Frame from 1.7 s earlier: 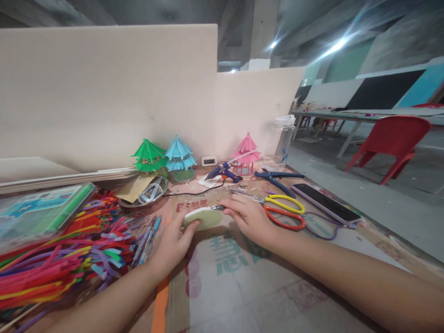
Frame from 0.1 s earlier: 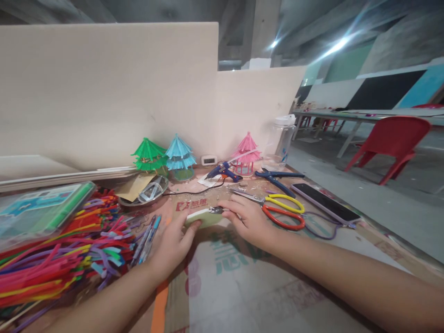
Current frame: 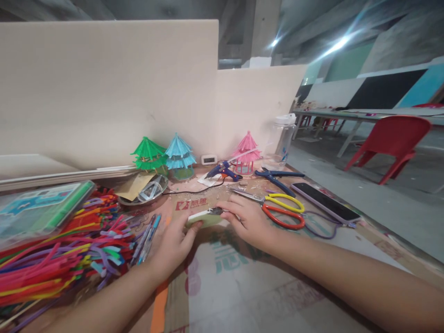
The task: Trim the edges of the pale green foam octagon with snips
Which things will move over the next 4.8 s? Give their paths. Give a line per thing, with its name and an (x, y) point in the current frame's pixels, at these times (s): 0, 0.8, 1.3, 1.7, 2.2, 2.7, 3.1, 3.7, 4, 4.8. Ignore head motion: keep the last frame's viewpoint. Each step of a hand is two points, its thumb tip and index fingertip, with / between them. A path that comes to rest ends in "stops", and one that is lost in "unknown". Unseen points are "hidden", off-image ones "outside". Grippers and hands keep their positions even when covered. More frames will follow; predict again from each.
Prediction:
pale green foam octagon: (206, 219) (207, 220) (206, 219) (205, 217) (204, 216) (201, 216) (198, 212) stops
small metal snips: (217, 211) (217, 211) (218, 210) (221, 204) (230, 206) (227, 199) (222, 202) stops
left hand: (199, 221)/(202, 220) (201, 222)/(203, 223) (200, 221)/(203, 219) (199, 219)/(201, 217) (200, 215)/(197, 211) (197, 217)/(193, 208) (194, 214)/(193, 208) (192, 215)/(192, 209) stops
right hand: (222, 214)/(214, 208) (222, 212)/(214, 209) (221, 212)/(213, 207) (225, 204)/(215, 202) (222, 208)/(221, 212) (228, 201)/(220, 199) (224, 205)/(217, 200) (222, 207)/(218, 203) stops

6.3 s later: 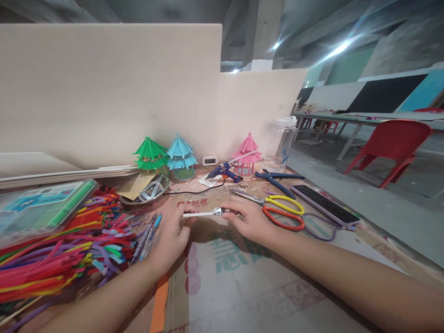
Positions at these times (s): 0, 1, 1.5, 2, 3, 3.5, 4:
pale green foam octagon: (201, 215) (194, 209) (189, 206) (188, 205) (189, 208) stops
small metal snips: (221, 211) (231, 192) (215, 196) (264, 242) (250, 194) (257, 181) (255, 183)
left hand: (191, 217)/(196, 215) (191, 210)/(191, 206) (182, 203)/(183, 195) (184, 201)/(186, 196) (186, 202)/(185, 198) (187, 202)/(188, 202) (188, 203)/(188, 202)
right hand: (222, 212)/(218, 210) (230, 198)/(227, 195) (213, 200)/(218, 207) (266, 239)/(272, 255) (244, 201)/(244, 190) (255, 185)/(259, 183) (240, 194)/(240, 208)

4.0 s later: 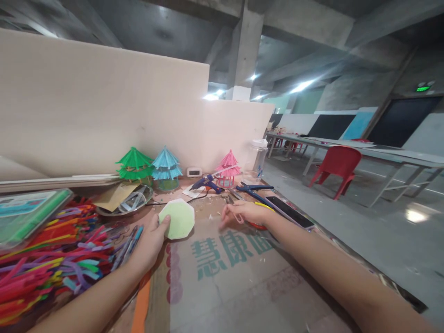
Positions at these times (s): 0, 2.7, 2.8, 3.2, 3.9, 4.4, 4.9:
pale green foam octagon: (177, 219) hidden (183, 220) (188, 228) stops
small metal snips: (235, 195) (219, 220) (216, 198) (211, 220) (206, 215) stops
right hand: (223, 205)/(222, 219) (213, 227)/(211, 254) (208, 205)/(209, 212) (200, 224)/(199, 227) (208, 217)/(202, 213) (209, 218)/(202, 215) (210, 216)/(203, 211)

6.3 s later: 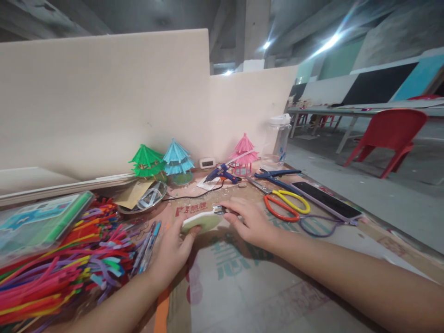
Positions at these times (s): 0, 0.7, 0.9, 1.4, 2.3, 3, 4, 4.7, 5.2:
small metal snips: (221, 210) (219, 216) (219, 216) (218, 216) (217, 219) (228, 201) (220, 216) (222, 212) (223, 219)
left hand: (195, 228)/(195, 220) (196, 230)/(197, 222) (197, 231)/(198, 224) (199, 229)/(200, 228) (201, 232)/(205, 230) (197, 225)/(194, 216) (193, 224)/(195, 221) (193, 223)/(196, 219) (196, 225)/(200, 224)
right hand: (225, 213)/(215, 206) (221, 220)/(214, 213) (221, 221)/(215, 214) (223, 220)/(216, 216) (219, 225)/(215, 221) (227, 206)/(220, 198) (220, 219)/(216, 215) (223, 215)/(217, 211) (220, 224)/(213, 217)

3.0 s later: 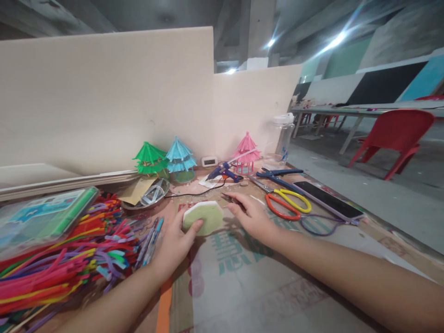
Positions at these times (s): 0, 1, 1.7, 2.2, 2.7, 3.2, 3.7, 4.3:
small metal snips: (230, 199) (222, 212) (224, 209) (225, 215) (220, 219) (220, 218) (219, 221) (227, 211)
left hand: (199, 221)/(196, 213) (195, 220)/(197, 217) (196, 219)/(198, 216) (198, 221)/(201, 220) (199, 222)/(202, 220) (199, 221)/(201, 222) (200, 224)/(205, 222) (199, 222)/(201, 218)
right hand: (229, 203)/(222, 196) (222, 215)/(218, 212) (225, 212)/(219, 208) (222, 220)/(215, 214) (221, 223)/(216, 217) (222, 223)/(217, 217) (220, 228)/(214, 219) (226, 219)/(216, 206)

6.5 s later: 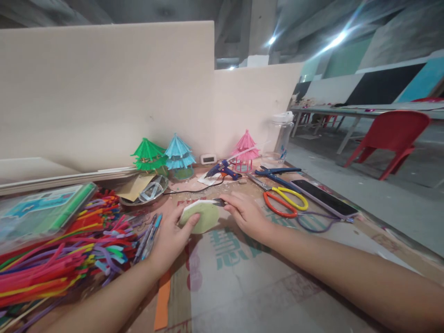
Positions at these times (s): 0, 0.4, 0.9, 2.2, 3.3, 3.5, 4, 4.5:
small metal snips: (221, 203) (222, 201) (222, 202) (221, 205) (219, 209) (219, 209) (226, 193) (229, 208)
left hand: (197, 214)/(196, 209) (199, 216)/(195, 205) (199, 217)/(195, 205) (202, 219)/(201, 210) (203, 222)/(204, 215) (203, 222)/(204, 215) (203, 219)/(200, 209) (203, 216)/(202, 212)
right hand: (224, 205)/(215, 200) (224, 203)/(216, 199) (224, 204)/(217, 199) (223, 208)/(215, 202) (222, 211)/(212, 204) (222, 212)/(212, 205) (228, 197)/(219, 191) (218, 209)/(217, 212)

